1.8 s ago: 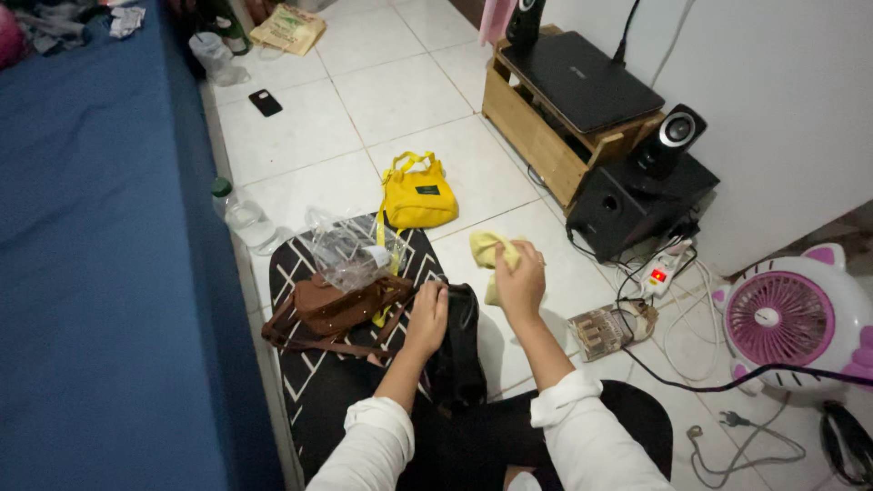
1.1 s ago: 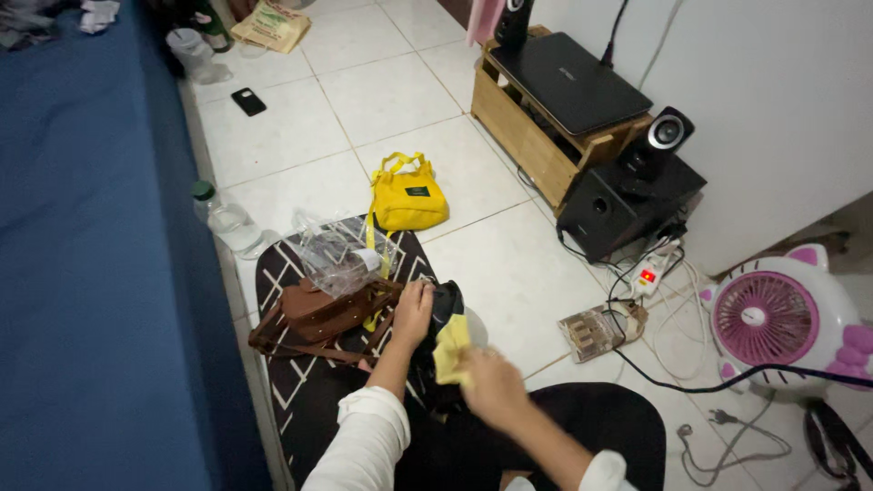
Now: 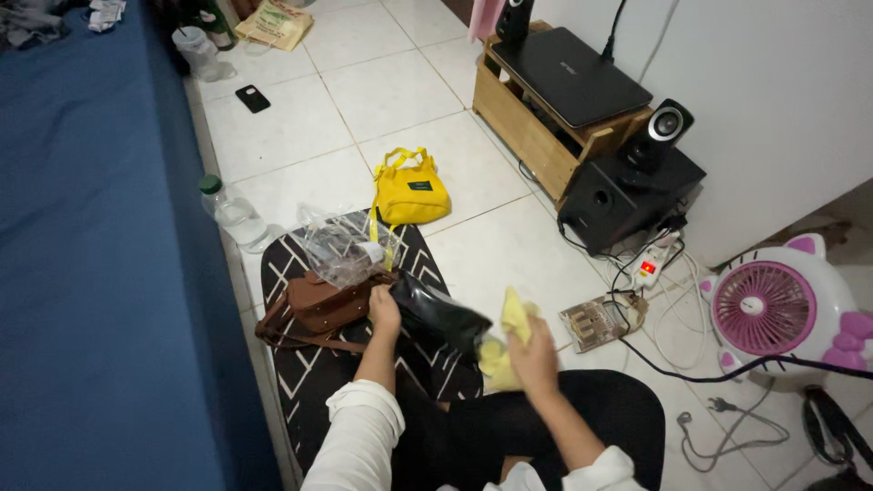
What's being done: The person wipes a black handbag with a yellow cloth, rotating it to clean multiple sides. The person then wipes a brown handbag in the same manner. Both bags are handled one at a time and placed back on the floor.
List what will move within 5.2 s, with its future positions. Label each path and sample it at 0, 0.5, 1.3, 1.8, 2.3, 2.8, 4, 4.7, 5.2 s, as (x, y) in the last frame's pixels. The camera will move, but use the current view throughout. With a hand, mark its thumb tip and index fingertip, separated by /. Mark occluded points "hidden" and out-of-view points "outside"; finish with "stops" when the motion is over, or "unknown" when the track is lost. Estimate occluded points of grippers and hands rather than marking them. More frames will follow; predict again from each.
black handbag: (439, 315) (454, 301) (465, 305) (444, 305) (464, 295) (465, 295) (469, 289) (481, 298) (478, 295)
yellow cloth: (506, 341) (494, 324) (449, 291) (485, 302) (443, 313) (448, 316) (518, 309) (522, 295) (495, 311)
left hand: (380, 281)/(388, 279) (412, 299)/(399, 287) (416, 301)/(415, 299) (407, 298)/(406, 299) (412, 298)/(411, 298) (413, 299)/(412, 302) (436, 318)/(438, 319) (469, 306)/(454, 282) (461, 305)/(453, 281)
right hand: (510, 331)/(526, 316) (504, 296)/(509, 284) (439, 328)/(439, 301) (484, 302)/(486, 277) (441, 339)/(433, 316) (435, 330)/(436, 300) (510, 280)/(512, 267) (514, 271)/(530, 265) (476, 349)/(476, 323)

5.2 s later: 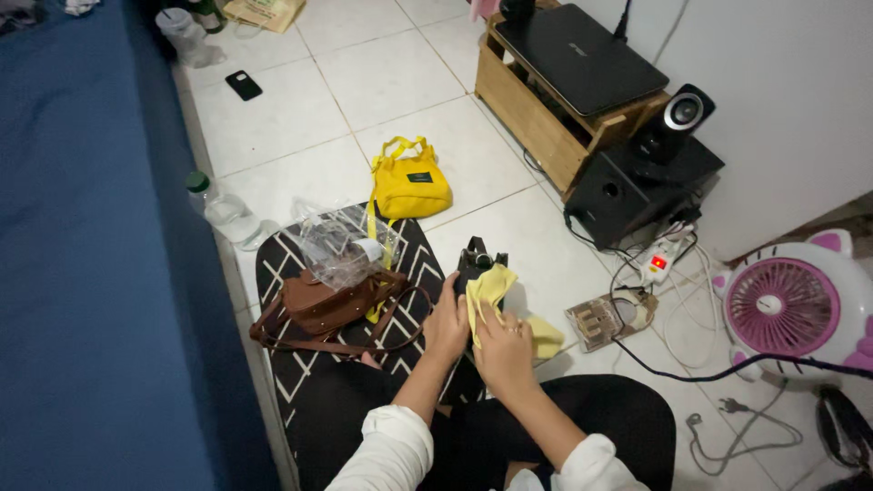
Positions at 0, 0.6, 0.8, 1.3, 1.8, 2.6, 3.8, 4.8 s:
black handbag: (479, 286) (448, 288) (452, 284) (465, 301) (433, 255) (432, 259) (440, 268) (473, 241)
yellow cloth: (496, 303) (489, 327) (477, 327) (437, 344) (542, 316) (533, 320) (493, 250) (490, 272)
left hand: (462, 297)/(454, 273) (404, 283)/(401, 269) (410, 282)/(404, 276) (422, 283)/(406, 282) (380, 280)/(399, 285) (400, 284)/(426, 292) (411, 283)/(432, 289) (465, 304)/(436, 268)
right hand: (477, 342)/(477, 315) (498, 351)/(491, 331) (495, 302)/(507, 282) (438, 346)/(429, 328) (590, 312)/(574, 301) (575, 307)/(562, 299) (500, 264)/(499, 239) (480, 295)/(492, 272)

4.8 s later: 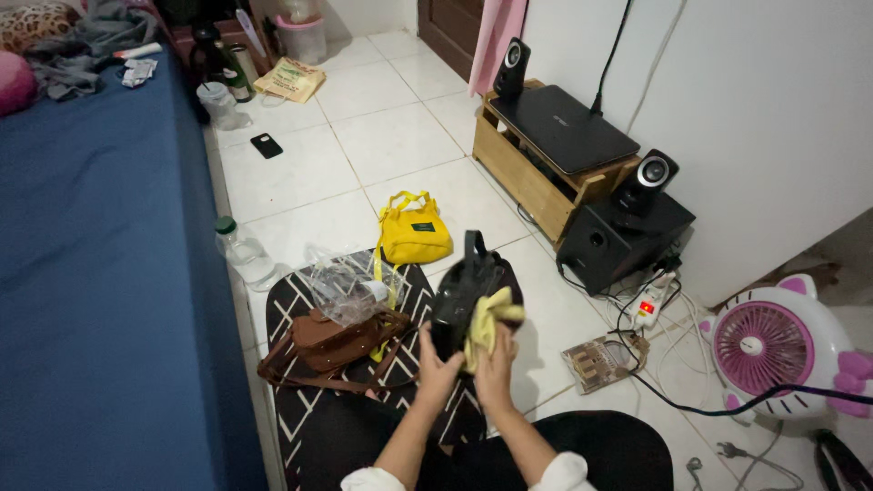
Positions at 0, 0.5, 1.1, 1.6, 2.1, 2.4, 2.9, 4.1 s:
black handbag: (472, 293) (469, 286) (479, 293) (458, 324) (467, 329) (476, 319) stops
yellow cloth: (488, 323) (512, 357) (506, 367) (583, 354) (451, 302) (440, 354) (499, 279) (549, 329)
left hand: (465, 353)/(437, 319) (461, 358)/(475, 345) (442, 337)/(420, 314) (407, 324)/(398, 308) (423, 321)/(418, 311) (409, 321)/(409, 309) (425, 316)/(423, 304) (431, 325)/(421, 318)
right hand: (480, 346)/(490, 323) (537, 321)/(511, 310) (532, 330)/(514, 323) (610, 341)/(597, 328) (453, 336)/(455, 306) (455, 372)/(445, 354) (477, 316)/(492, 274) (561, 304)/(555, 291)

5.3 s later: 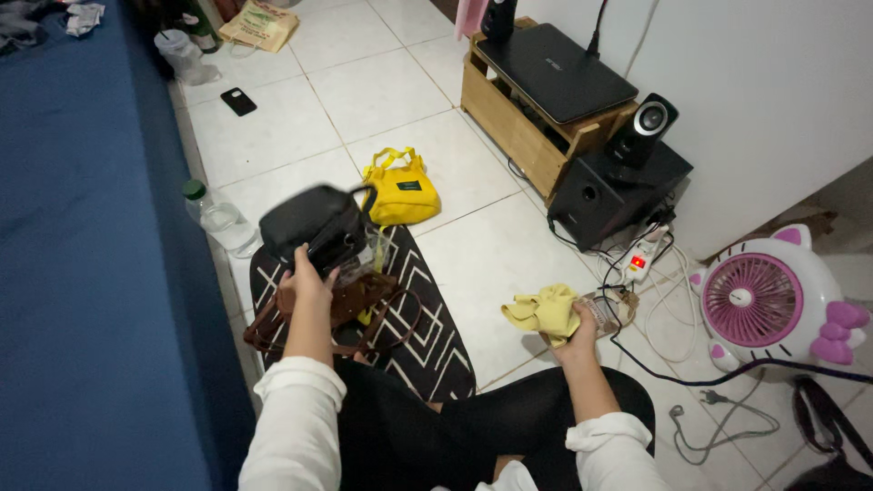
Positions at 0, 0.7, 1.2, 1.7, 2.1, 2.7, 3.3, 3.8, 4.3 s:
black handbag: (315, 229) (312, 248) stops
yellow cloth: (544, 312) (490, 315) (474, 298) (470, 303) (462, 297) (460, 290) (456, 301) (460, 338) (460, 338)
left hand: (302, 247)/(288, 267) (452, 281)/(446, 280) (456, 277)/(459, 272) (428, 266)/(441, 268) (426, 274)/(431, 267) (432, 290)/(427, 267) (414, 281)/(422, 268) (409, 276)/(423, 262) (357, 288)/(410, 269)
right hand: (576, 302)/(560, 294) (523, 300)/(504, 296) (508, 285)/(498, 276) (510, 279)/(504, 275) (515, 284)/(506, 273) (507, 292)/(508, 270) (509, 290)/(506, 274) (517, 297)/(503, 278) (535, 308)/(515, 290)

